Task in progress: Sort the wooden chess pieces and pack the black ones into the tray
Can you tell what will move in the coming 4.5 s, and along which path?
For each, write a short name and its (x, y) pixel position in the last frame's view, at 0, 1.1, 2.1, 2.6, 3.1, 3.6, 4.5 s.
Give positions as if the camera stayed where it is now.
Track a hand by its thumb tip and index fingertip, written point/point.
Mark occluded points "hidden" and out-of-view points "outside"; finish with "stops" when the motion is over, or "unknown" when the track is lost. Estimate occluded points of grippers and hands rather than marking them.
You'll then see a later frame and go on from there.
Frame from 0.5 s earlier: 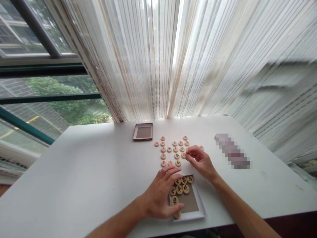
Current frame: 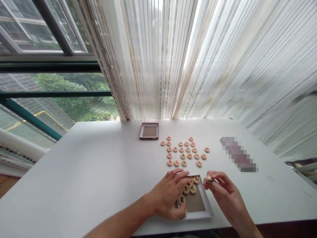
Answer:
round wooden chess piece with black character: (209, 180) (189, 197) stops
left hand: (183, 208)/(193, 181) (184, 208)/(191, 181) (184, 203)/(191, 179) (182, 199)/(191, 179) (185, 200)/(191, 180) (188, 199)/(194, 180) (185, 175)/(186, 169)
right hand: (213, 181)/(212, 179) (189, 197)/(189, 197) (189, 198)/(189, 201) (193, 201)/(190, 201) (195, 203)/(192, 204) (209, 198)/(205, 195) (214, 202)/(209, 201)

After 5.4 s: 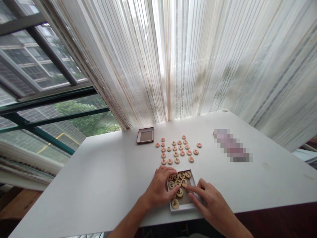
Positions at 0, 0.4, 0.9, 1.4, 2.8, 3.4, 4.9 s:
round wooden chess piece with black character: (174, 143) (174, 143) (174, 143) (174, 143) (174, 153) (176, 156) (178, 162)
left hand: (177, 188)/(179, 174) (171, 176)/(173, 172) (164, 143)/(166, 144) (174, 142)/(175, 141) (177, 157)/(176, 151) (176, 158)/(177, 154) (177, 161)/(179, 158)
right hand: (192, 195)/(186, 188) (195, 193)/(188, 183) (195, 132)/(193, 134) (193, 138)/(191, 138) (190, 141)/(188, 142) (182, 162)/(177, 156) (181, 165)/(177, 160)

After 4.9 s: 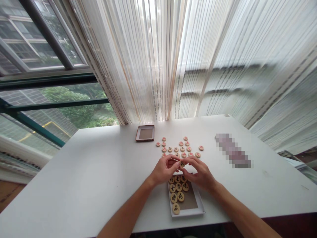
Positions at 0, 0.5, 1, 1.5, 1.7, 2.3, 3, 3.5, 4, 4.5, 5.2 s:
round wooden chess piece with black character: (182, 164) (184, 160) (183, 163) (188, 157) (186, 158) (197, 173) (194, 180) (192, 177) (193, 179) (192, 176) (192, 180)
left hand: (182, 163)/(182, 160) (182, 165)/(182, 160) (180, 163)/(181, 160) (182, 169)/(184, 164) (186, 178)/(186, 174) (183, 174)/(184, 174) (179, 167)/(180, 168) (189, 179)/(191, 174) (186, 177)/(187, 175) (191, 180)/(191, 177) (185, 174)/(187, 174)
right hand: (184, 168)/(182, 162) (186, 164)/(185, 159) (183, 167)/(181, 161) (189, 160)/(187, 156) (189, 160)/(187, 156) (197, 176)/(196, 169) (196, 184)/(193, 182) (194, 182)/(189, 175) (196, 180)/(195, 176) (195, 180)/(194, 176) (196, 186)/(193, 180)

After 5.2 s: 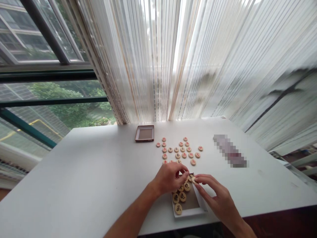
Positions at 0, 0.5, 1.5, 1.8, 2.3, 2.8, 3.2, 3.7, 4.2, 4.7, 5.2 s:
round wooden chess piece with black character: (194, 180) (193, 186) stops
round wooden chess piece with black character: (176, 149) (176, 149) (176, 149) (176, 149) (176, 149) (176, 147) (181, 153) (181, 170) (180, 170) (177, 164) (178, 167)
left hand: (187, 174)/(188, 175) (185, 172)/(186, 173) (172, 155)/(174, 152) (171, 148)/(172, 147) (179, 148)/(177, 145) (179, 150)/(178, 147) (183, 157)/(182, 151) (182, 175)/(183, 168) (182, 176)/(182, 167) (179, 171)/(178, 163) (180, 172)/(180, 164)
right hand: (199, 186)/(195, 181) (196, 191)/(193, 189) (205, 184)/(201, 181) (205, 184)/(201, 182) (208, 184)/(204, 183) (207, 182)/(205, 182) (206, 182)/(203, 180) (198, 184)/(195, 175) (196, 190)/(192, 174) (192, 189)/(190, 175) (193, 189)/(189, 176)

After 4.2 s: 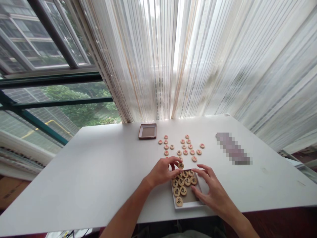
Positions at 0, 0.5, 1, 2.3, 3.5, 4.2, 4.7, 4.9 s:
round wooden chess piece with black character: (181, 165) (178, 160) (179, 162) (183, 172) (198, 174) (198, 175) (195, 184) (189, 188)
left hand: (182, 171)/(183, 163) (179, 166)/(179, 159) (180, 167)/(181, 160) (186, 178)/(185, 169) (177, 198)/(176, 190) (175, 183)/(175, 183) (182, 201)/(182, 202) (181, 201)/(182, 202)
right hand: (196, 185)/(192, 170) (192, 183)/(190, 170) (193, 184)/(189, 171) (195, 183)/(192, 172) (200, 179)/(199, 173) (199, 179)/(198, 172) (197, 189)/(194, 182) (192, 195)/(189, 184)

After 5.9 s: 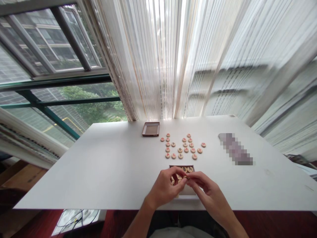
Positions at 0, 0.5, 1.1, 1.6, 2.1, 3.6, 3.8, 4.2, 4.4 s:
round wooden chess piece with black character: (186, 177) (200, 174) (193, 176) (188, 176) (195, 175) (181, 192) stops
left hand: (186, 180)/(188, 176) (173, 176)/(176, 176) (173, 176)/(175, 176) (173, 177)/(175, 176) (173, 178)/(175, 177) (173, 178)/(176, 177) (173, 178)/(177, 178) (173, 178)/(176, 177) (172, 176)/(175, 175)
right hand: (190, 181)/(186, 177) (201, 176)/(201, 172) (194, 176)/(195, 173) (191, 179)/(190, 176) (198, 179)/(198, 174) (187, 185)/(184, 186) (187, 187)/(182, 186) (189, 184)/(182, 182) (201, 173)/(198, 171)

